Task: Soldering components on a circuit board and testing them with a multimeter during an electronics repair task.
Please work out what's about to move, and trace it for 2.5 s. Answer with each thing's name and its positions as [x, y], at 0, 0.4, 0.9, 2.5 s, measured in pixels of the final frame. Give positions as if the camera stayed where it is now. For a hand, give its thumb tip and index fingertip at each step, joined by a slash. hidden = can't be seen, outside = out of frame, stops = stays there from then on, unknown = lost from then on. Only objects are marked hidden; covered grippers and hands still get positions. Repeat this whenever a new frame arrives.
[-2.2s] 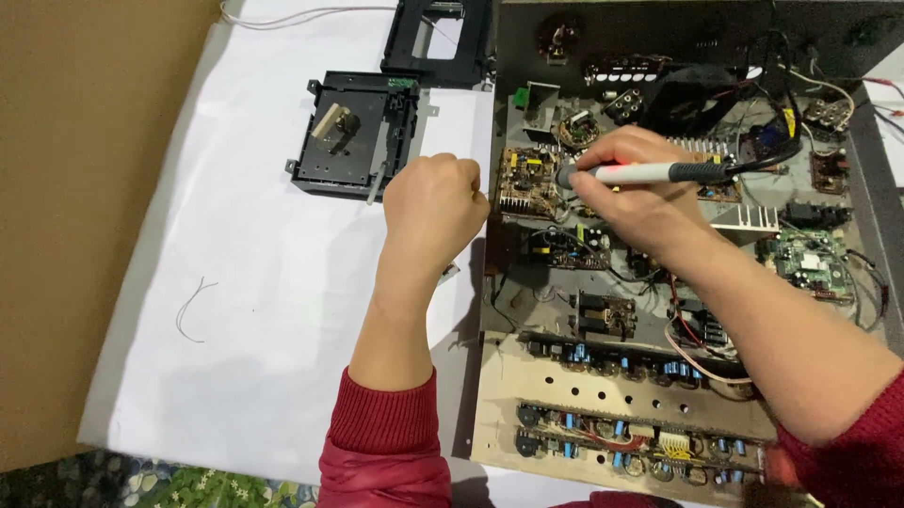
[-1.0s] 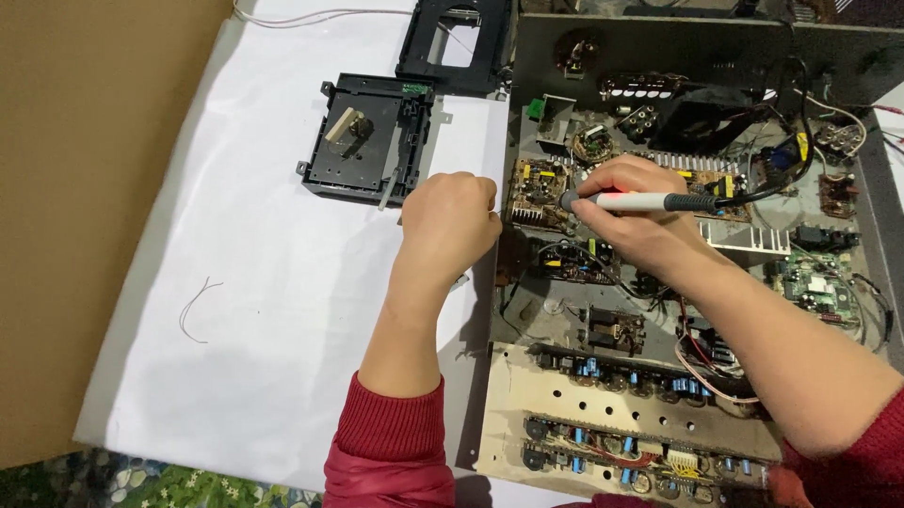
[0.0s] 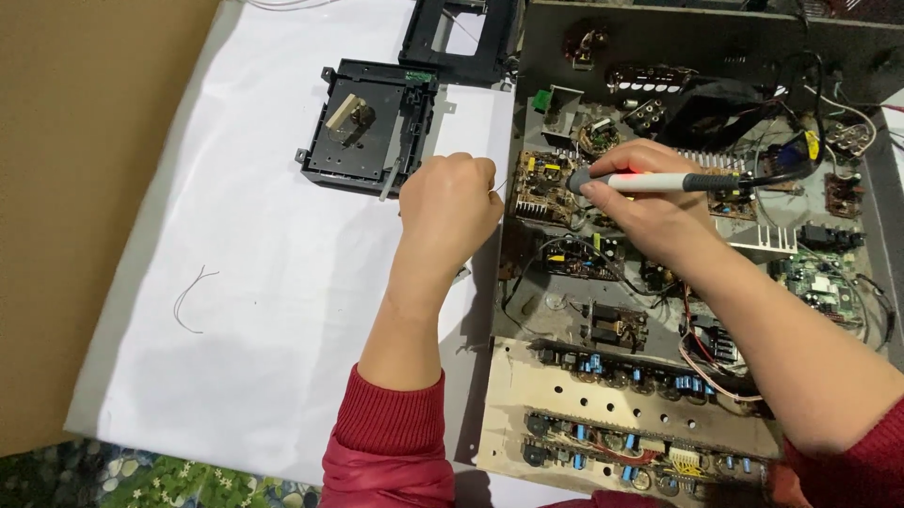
white and grey soldering iron: [636, 182] [640, 176] [633, 178] [764, 115]
left hand: [477, 203]/[477, 193] [472, 201]/[471, 193] [477, 204]/[475, 197] [489, 163]/[494, 156]
right hand: [581, 184]/[591, 174] [585, 178]/[596, 167] [576, 179]/[586, 168] [691, 117]/[701, 109]

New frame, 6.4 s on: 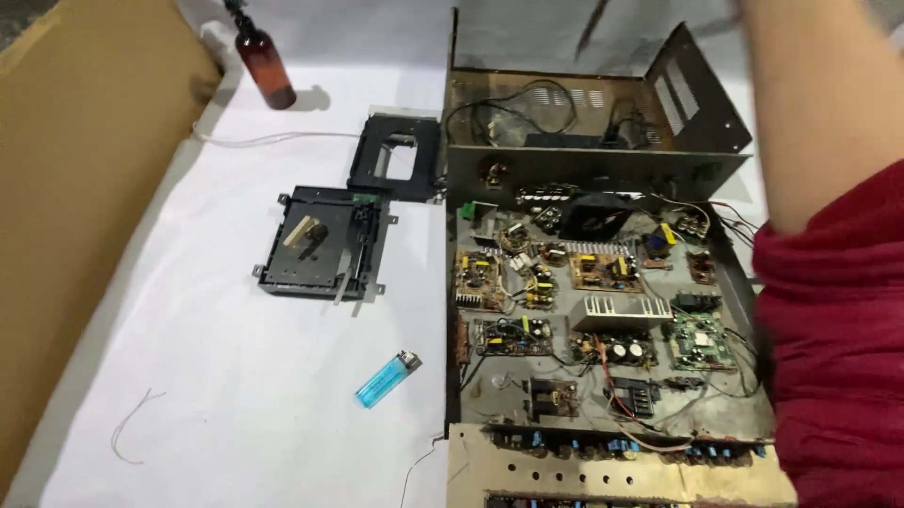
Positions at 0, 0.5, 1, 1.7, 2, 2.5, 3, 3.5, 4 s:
white and grey soldering iron: [593, 20] [521, 82] [375, 154] [375, 198] [370, 209] [369, 212] [379, 218] [302, 172] [331, 262]
right hand: outside [514, 67]/[521, 62] [368, 139]/[371, 150] [383, 186]/[381, 191] [372, 201]/[370, 206] [373, 222]/[391, 210] [408, 216]/[394, 217] [305, 186]/[310, 193] [337, 268]/[351, 270]

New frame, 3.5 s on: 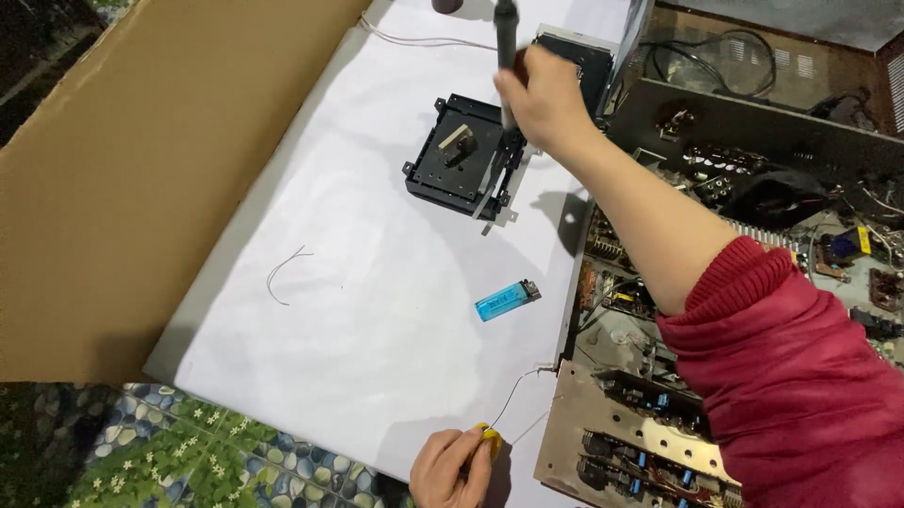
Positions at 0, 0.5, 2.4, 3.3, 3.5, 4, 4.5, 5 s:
white and grey soldering iron: [506, 63] [489, 171] [516, 177] stops
yellow spool of solder wire: [489, 437] [487, 440] [554, 505] outside outside [478, 398] [455, 304] hidden
left hand: [484, 443]/[478, 429] [480, 443]/[476, 431] [553, 503]/[552, 490] outside outside [475, 388]/[473, 391] [454, 293]/[459, 295] [491, 321]/[486, 296]
right hand: [503, 80]/[506, 89] [496, 177]/[503, 184] unknown

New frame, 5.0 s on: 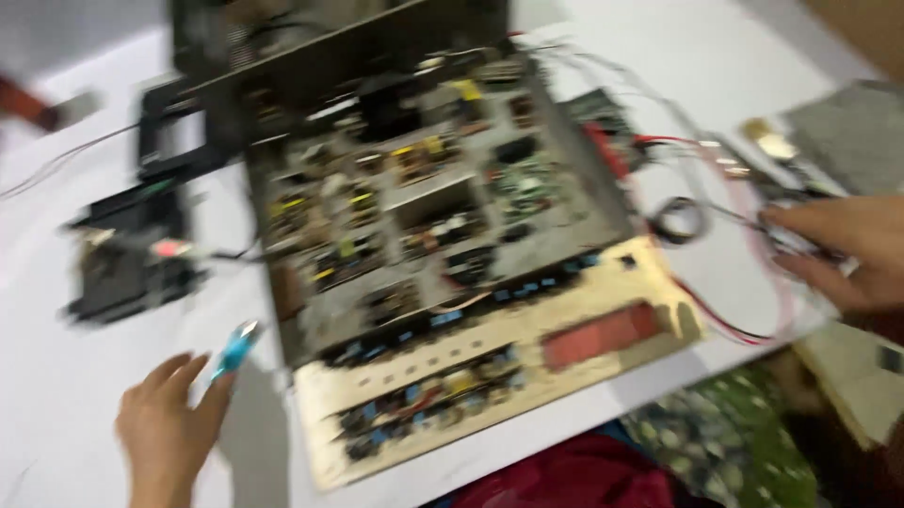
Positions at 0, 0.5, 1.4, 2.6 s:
blue lighter: [233, 353] [205, 365] [198, 408] [222, 439]
left hand: [220, 378]/[197, 361] [220, 382]/[194, 355] [217, 409]/[209, 385] [254, 449]/[212, 428]
right hand: [770, 266]/[756, 223] [805, 291]/[805, 267] [726, 261]/[723, 261] [721, 220]/[722, 196]

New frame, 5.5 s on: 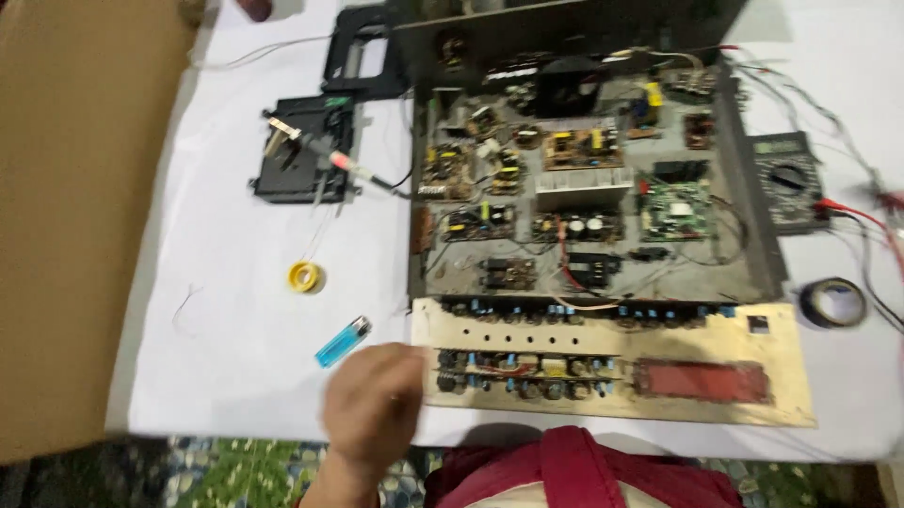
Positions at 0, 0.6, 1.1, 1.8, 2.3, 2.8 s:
red and black multimeter probes: hidden [714, 323] [675, 354] [699, 361] [699, 347] [700, 351]
left hand: [426, 367]/[431, 356] [733, 316]/[727, 323] [688, 338]/[687, 360] [760, 384]/[707, 367] [733, 349]/[717, 343] [733, 339]/[722, 351]
right hand: [835, 292]/[827, 269] [752, 339]/[750, 330] [790, 182]/[790, 175] [815, 185]/[803, 187] [813, 190]/[788, 164] [889, 214]/[879, 195]

